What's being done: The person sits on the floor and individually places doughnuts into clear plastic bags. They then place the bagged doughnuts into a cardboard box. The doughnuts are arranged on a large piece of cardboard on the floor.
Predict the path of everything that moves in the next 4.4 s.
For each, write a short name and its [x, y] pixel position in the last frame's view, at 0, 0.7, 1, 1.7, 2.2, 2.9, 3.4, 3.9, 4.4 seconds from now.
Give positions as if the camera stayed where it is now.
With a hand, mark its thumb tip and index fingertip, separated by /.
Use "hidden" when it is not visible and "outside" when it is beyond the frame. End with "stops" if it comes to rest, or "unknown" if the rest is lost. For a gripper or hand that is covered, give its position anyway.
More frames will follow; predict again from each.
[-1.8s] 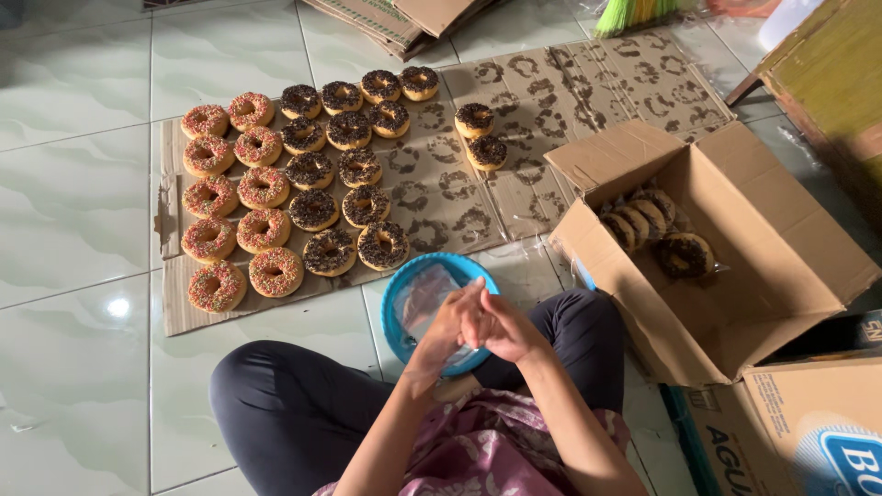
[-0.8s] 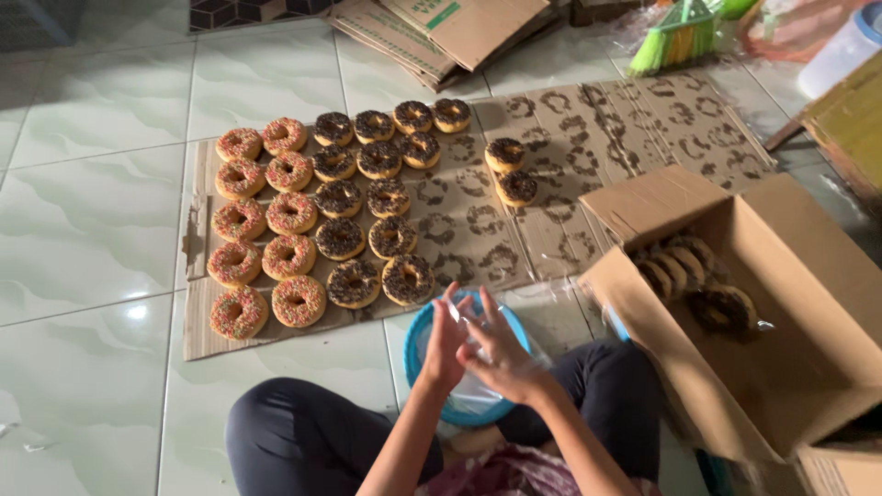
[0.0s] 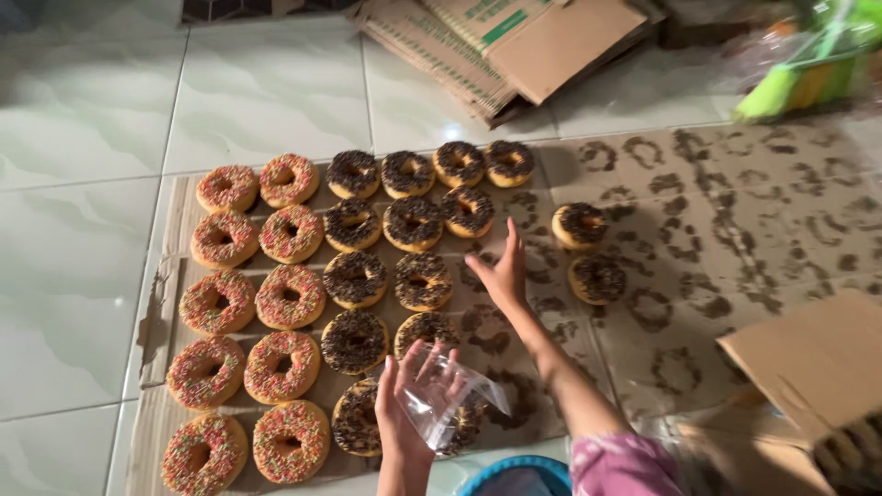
chocolate sprinkle doughnut: [467, 211] [547, 400] outside outside outside outside outside outside outside
clear plastic bag: [445, 394] [441, 392] outside outside outside outside outside outside outside
left hand: [387, 356]/[423, 339] [374, 367]/[406, 363] [474, 478]/[463, 397] outside/[512, 483] outside/[487, 488] outside outside/[528, 495] outside outside
right hand: [469, 255]/[512, 216] [567, 422]/[600, 368] outside/[644, 487] outside outside outside outside outside outside

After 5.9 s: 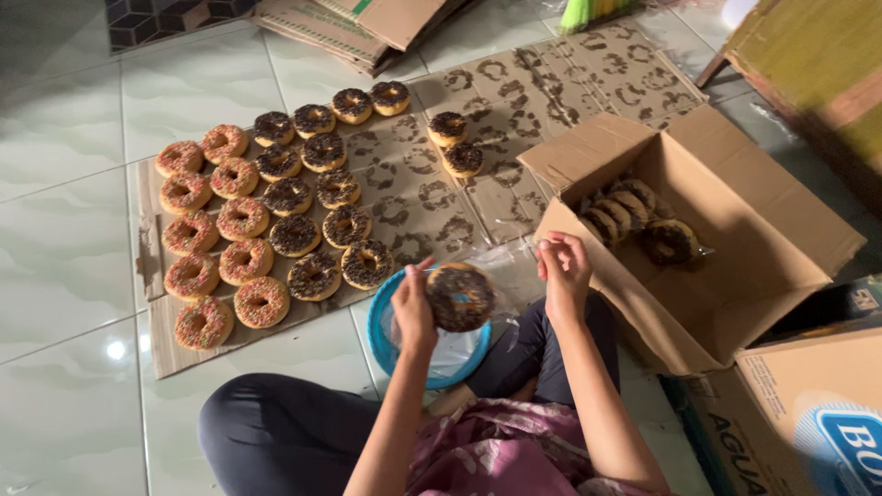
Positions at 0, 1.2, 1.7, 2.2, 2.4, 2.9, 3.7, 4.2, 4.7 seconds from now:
chocolate sprinkle doughnut: [459, 296] [628, 241] [645, 256] [645, 256] [645, 256] [645, 256] [645, 256] [645, 256] hidden
clear plastic bag: [464, 293] [628, 241] [645, 256] [645, 256] [645, 256] [645, 256] [645, 256] [645, 256] hidden
clear plastic bag: hidden hidden [420, 304] [433, 321] [438, 322] [409, 336] [421, 311] [341, 239] [328, 230]
left hand: [409, 269]/[432, 262] [419, 325]/[421, 318] [425, 309]/[422, 306] [423, 294]/[420, 298] [420, 287]/[422, 301] [423, 293]/[436, 302] [399, 286]/[416, 264] [289, 222]/[306, 216] [285, 213]/[309, 209]
right hand: [538, 247]/[539, 239] [641, 228]/[640, 222] [507, 266]/[509, 256] [444, 305]/[434, 304] [448, 295]/[456, 316] [445, 330]/[386, 336] [396, 351]/[393, 290] [408, 180]/[416, 161] [393, 125]/[394, 99]

